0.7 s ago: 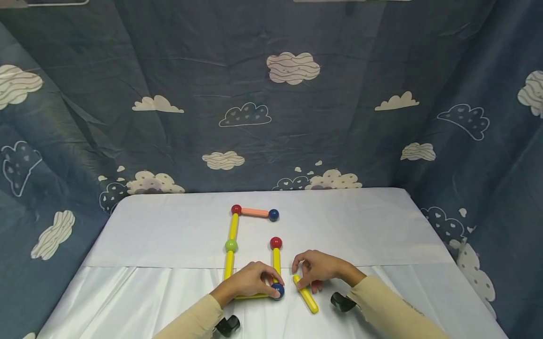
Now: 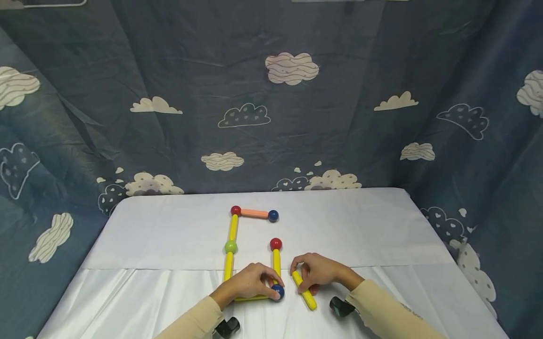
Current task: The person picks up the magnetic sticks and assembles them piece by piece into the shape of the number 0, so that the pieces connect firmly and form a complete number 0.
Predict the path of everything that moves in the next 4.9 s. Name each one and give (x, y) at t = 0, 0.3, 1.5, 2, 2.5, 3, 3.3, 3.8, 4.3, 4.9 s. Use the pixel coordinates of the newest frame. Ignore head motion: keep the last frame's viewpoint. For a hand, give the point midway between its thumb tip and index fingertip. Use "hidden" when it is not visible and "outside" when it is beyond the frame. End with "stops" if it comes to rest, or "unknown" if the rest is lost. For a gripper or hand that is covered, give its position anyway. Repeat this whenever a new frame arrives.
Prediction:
yellow magnetic stick: (305, 290) (301, 267) (276, 226) stops
left hand: (289, 289) (289, 289) (289, 289) (289, 289) (289, 289) (289, 288) (289, 288) (282, 277) (245, 256) (238, 260)
right hand: (301, 280) (299, 257) (283, 218) stops

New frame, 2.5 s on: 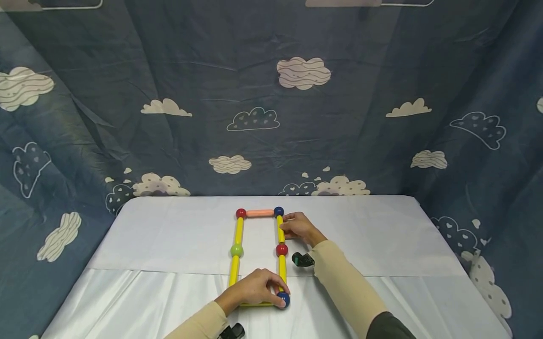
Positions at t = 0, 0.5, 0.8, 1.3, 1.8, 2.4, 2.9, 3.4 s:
left hand: (294, 297) (295, 297) (295, 296) (288, 284) (251, 261) (243, 265) stops

